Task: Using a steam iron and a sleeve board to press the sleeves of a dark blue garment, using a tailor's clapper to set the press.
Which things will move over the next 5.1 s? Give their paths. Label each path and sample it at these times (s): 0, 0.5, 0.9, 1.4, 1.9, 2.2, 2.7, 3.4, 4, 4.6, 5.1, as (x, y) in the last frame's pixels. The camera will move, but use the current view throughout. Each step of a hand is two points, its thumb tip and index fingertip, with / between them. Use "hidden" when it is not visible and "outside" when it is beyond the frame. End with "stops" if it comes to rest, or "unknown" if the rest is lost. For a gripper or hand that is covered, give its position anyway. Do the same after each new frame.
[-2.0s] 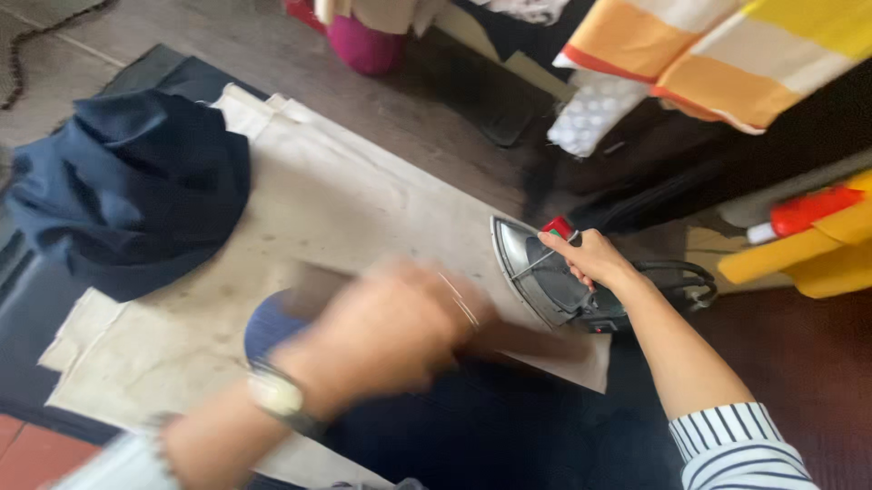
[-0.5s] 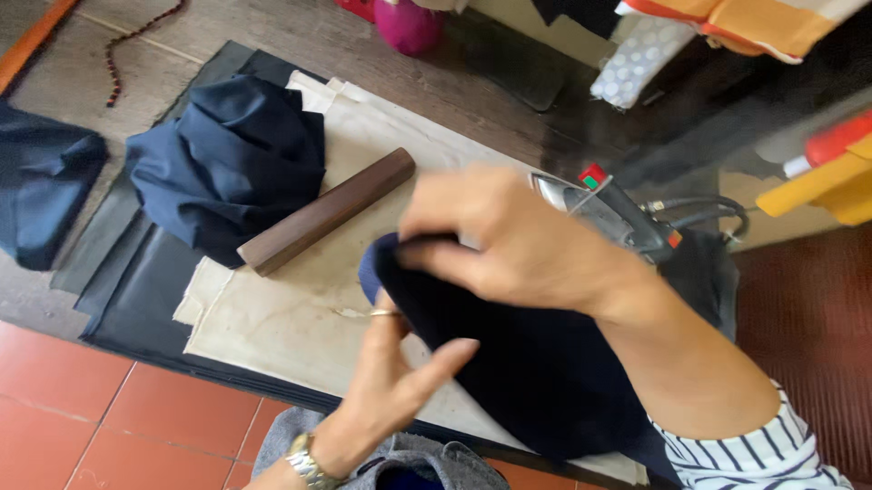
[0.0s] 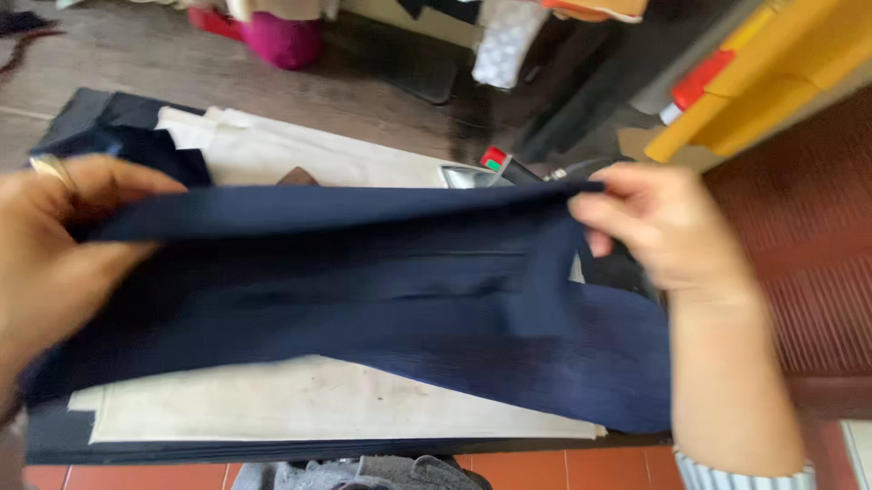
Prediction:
steam iron: (497, 174) (497, 174) (497, 174) (518, 194) (580, 167) (594, 252) (594, 317) (557, 201) (528, 209) stops
dark blue sleeve piece: (341, 279) (392, 323) (389, 321) (372, 349) (393, 334) (404, 327) (395, 327) (401, 326) (390, 325) (401, 315) (392, 254)
left hand: (177, 235)/(187, 201) (248, 397)/(311, 354) (253, 305)/(243, 269) (223, 343)/(206, 355) (240, 336)/(229, 318) (339, 319)/(327, 285) (337, 317)/(329, 284) (282, 341)/(272, 307) (250, 321)/(242, 288) (260, 306)/(248, 305) (200, 244)/(194, 242)
right hand: (584, 201)/(588, 198) (582, 360)/(558, 356) (615, 223)/(604, 212) (497, 179)/(509, 180) (553, 140)/(587, 166) (577, 250)/(593, 253) (576, 361)/(628, 336) (529, 169)/(570, 186) (552, 234)/(553, 248) (559, 303)/(568, 311) (648, 272)/(675, 253)

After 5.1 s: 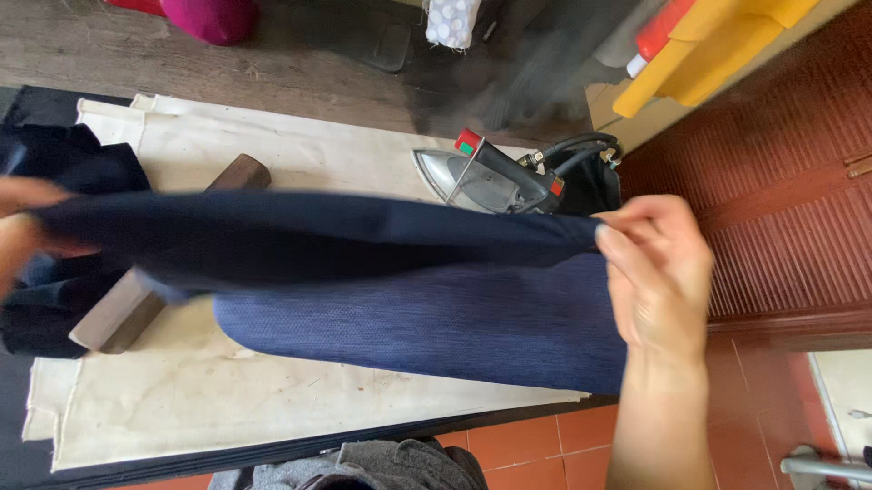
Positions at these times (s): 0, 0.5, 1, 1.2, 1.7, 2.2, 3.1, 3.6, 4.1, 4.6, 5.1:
steam iron: (488, 180) (488, 180) (488, 180) (488, 180) (481, 188) (536, 148) (522, 327) (546, 187) (471, 184) stops
dark blue sleeve piece: (327, 242) (317, 302) (343, 305) (330, 305) (339, 317) (339, 317) (352, 318) (349, 326) (336, 320) stops
left hand: (110, 250)/(103, 248) (161, 354)/(152, 375) (303, 348)/(311, 328) (486, 370)/(486, 298) (252, 366)/(224, 308) unknown
right hand: (604, 236)/(629, 215) (504, 333)/(490, 330) (488, 314)/(471, 304) (542, 191)/(531, 191) (463, 163)/(474, 174) (520, 103)/(555, 135) (523, 354)/(564, 327) (517, 136)/(557, 158) (444, 146)/(476, 165) (481, 270)/(481, 280) (482, 277)/(489, 279)

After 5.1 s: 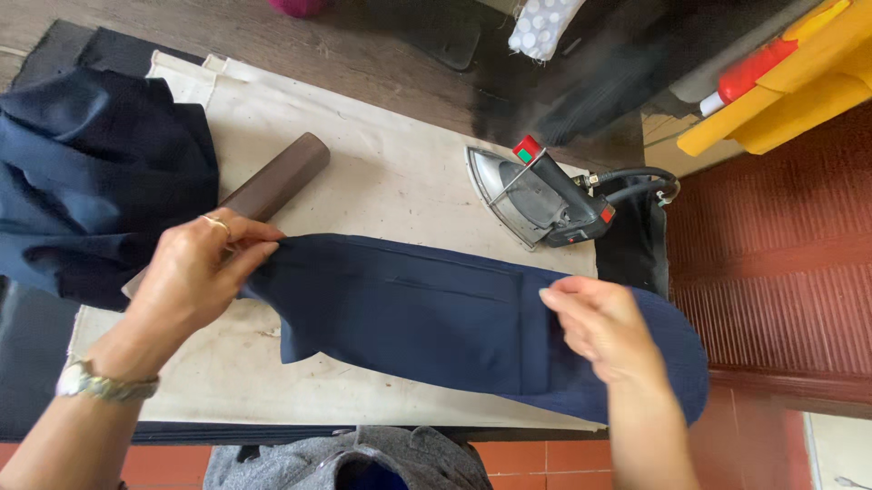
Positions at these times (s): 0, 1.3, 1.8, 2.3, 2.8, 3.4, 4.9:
steam iron: (537, 197) (537, 197) (537, 197) (537, 197) (542, 194) (633, 198) (630, 294)
dark blue sleeve piece: (402, 313) (391, 320) (388, 295) (402, 297) stops
left hand: (271, 248)/(279, 240) (246, 420)/(275, 395) (495, 385)/(509, 315) (449, 347)/(440, 271) (322, 377)/(303, 331) (214, 364)/(202, 324) (223, 309)/(231, 276)
right hand: (547, 294)/(552, 297) (535, 366)/(559, 385) (512, 337)/(519, 280) (614, 198)/(629, 159) (526, 165)/(533, 181) (638, 152)/(686, 198) (626, 273)/(648, 278)

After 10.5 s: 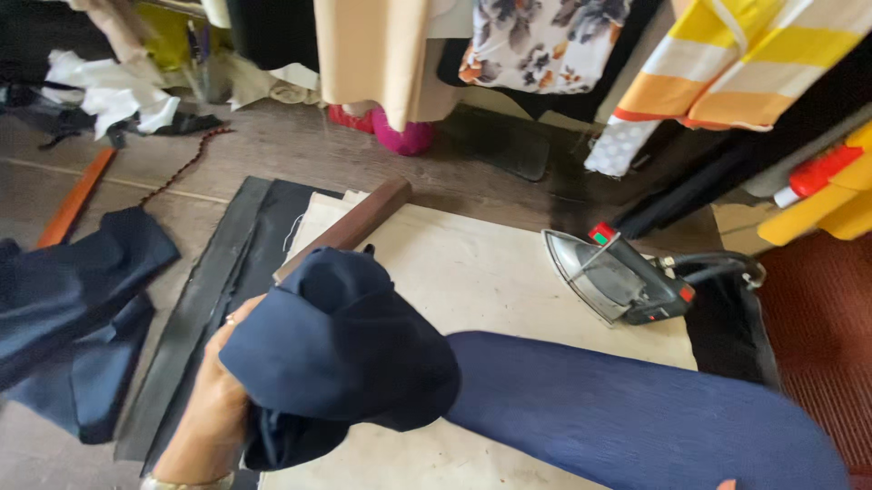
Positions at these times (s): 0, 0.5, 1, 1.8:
blue padded sleeve board: hidden (491, 340) (627, 357) (627, 357)
bunched dark blue garment: hidden hidden (404, 361) (597, 453)

